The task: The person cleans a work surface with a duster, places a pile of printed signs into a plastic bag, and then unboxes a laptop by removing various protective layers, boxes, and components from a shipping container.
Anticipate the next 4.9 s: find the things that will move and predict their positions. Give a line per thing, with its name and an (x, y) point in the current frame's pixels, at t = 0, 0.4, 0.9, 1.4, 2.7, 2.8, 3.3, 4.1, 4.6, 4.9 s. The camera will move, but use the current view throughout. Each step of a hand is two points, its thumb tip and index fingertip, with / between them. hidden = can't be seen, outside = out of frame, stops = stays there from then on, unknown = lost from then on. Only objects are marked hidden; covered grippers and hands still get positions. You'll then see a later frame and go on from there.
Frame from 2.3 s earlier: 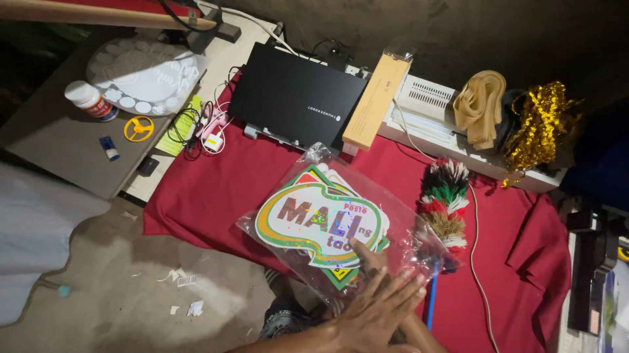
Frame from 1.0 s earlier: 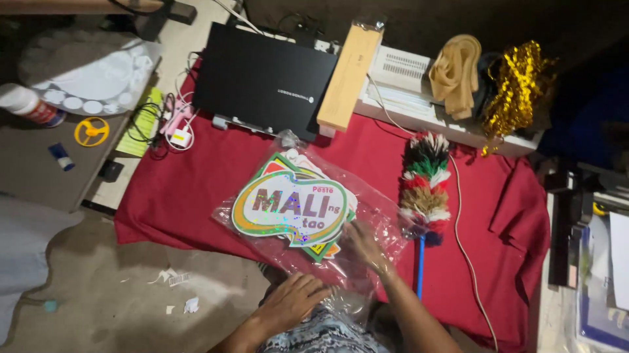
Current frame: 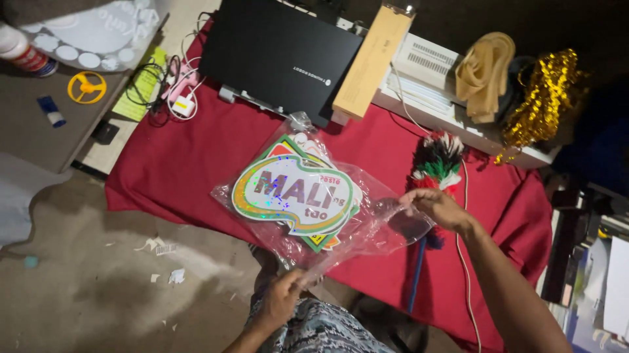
clear plastic bag of printed signs: (297, 196) (290, 199) (280, 205) (283, 206) (287, 205) (288, 205) (289, 205) (286, 202) (286, 201) (278, 198)
left hand: (304, 280)/(307, 276) (277, 275)/(282, 271) (269, 292)/(252, 271) (241, 270)/(254, 272) (249, 252)/(250, 251) (247, 252)/(248, 253) (259, 255)/(261, 256) (249, 231)/(243, 233) (251, 227)/(252, 227) (264, 236)/(259, 228)
right hand: (413, 200)/(403, 203) (390, 221)/(383, 216) (372, 210)/(367, 211) (368, 195)/(366, 201) (366, 166)/(365, 173) (365, 166)/(363, 174) (361, 164)/(363, 172) (334, 182)/(340, 181) (345, 179)/(345, 176) (325, 190)/(339, 163)

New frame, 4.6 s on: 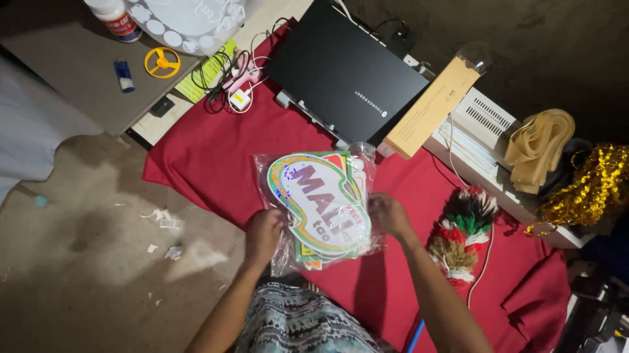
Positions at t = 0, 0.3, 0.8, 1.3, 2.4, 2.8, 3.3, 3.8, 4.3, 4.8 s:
clear plastic bag of printed signs: (317, 207) (315, 204) (318, 199) (316, 200) (305, 211) (340, 237) (464, 339) outside outside outside
left hand: (278, 223)/(278, 223) (293, 237)/(290, 227) (315, 216)/(299, 185) (311, 217)/(298, 190) (286, 225)/(300, 228) (305, 245)/(320, 248) outside/(456, 352) outside outside outside
right hand: (379, 202)/(380, 199) (363, 208)/(382, 186) (332, 205)/(352, 173) (346, 201)/(360, 172) (333, 232)/(338, 232) (349, 290)/(357, 276) outside outside outside outside

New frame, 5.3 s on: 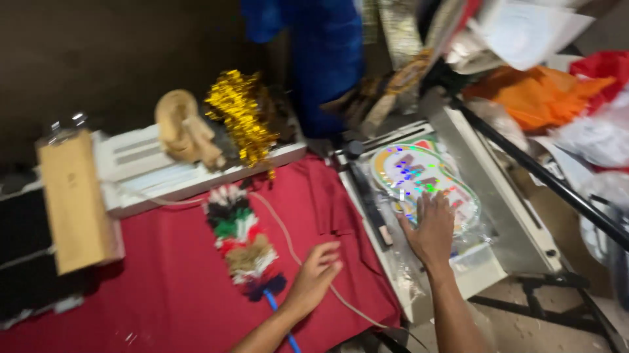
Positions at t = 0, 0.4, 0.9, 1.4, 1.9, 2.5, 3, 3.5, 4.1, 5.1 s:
clear plastic bag of printed signs: (428, 191) (395, 199) stops
multicolored duster with blue handle: (246, 250) (246, 250) (250, 245) (210, 299) outside outside outside outside outside (309, 236)
left hand: (337, 263)/(334, 244) outside/(211, 347) outside outside outside outside outside outside outside outside
right hand: (398, 217)/(427, 193) (344, 236)/(350, 231) (263, 333)/(267, 323) outside outside outside outside outside outside (289, 330)/(284, 322)

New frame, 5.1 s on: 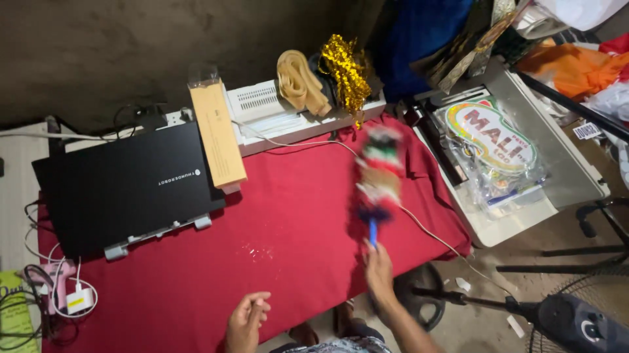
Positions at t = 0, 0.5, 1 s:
multicolored duster with blue handle: (378, 178) (350, 172) (373, 165)
left hand: (260, 300)/(267, 296) (263, 290)/(270, 287) (268, 287)/(273, 283)
right hand: (371, 245)/(364, 242) (357, 233)/(351, 232) (364, 217)/(361, 226)

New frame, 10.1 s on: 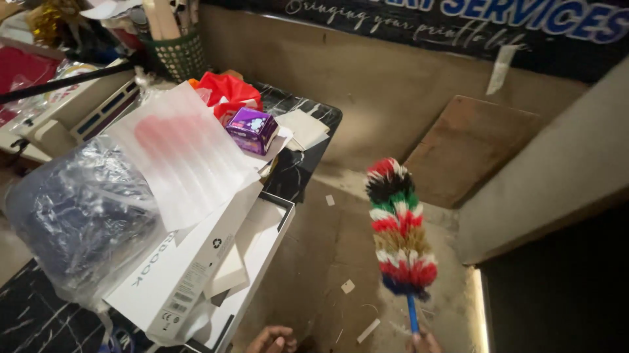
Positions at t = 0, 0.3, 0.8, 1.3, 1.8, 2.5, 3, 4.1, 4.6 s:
multicolored duster with blue handle: hidden (397, 158) (385, 125) (357, 96) (323, 115) (308, 70) (318, 85) (308, 100) hidden
off-white cloth pouch: (303, 128) (303, 128) (303, 128) (300, 135) (294, 150) (318, 157) (318, 157) (318, 157) hidden
left hand: (283, 336)/(288, 331) (278, 284)/(283, 279) (342, 157)/(336, 149) (334, 140)/(324, 127) (325, 154)/(316, 145) (329, 160)/(323, 152) (327, 153)/(325, 149) (149, 257)/(147, 255) (23, 285)/(17, 285)

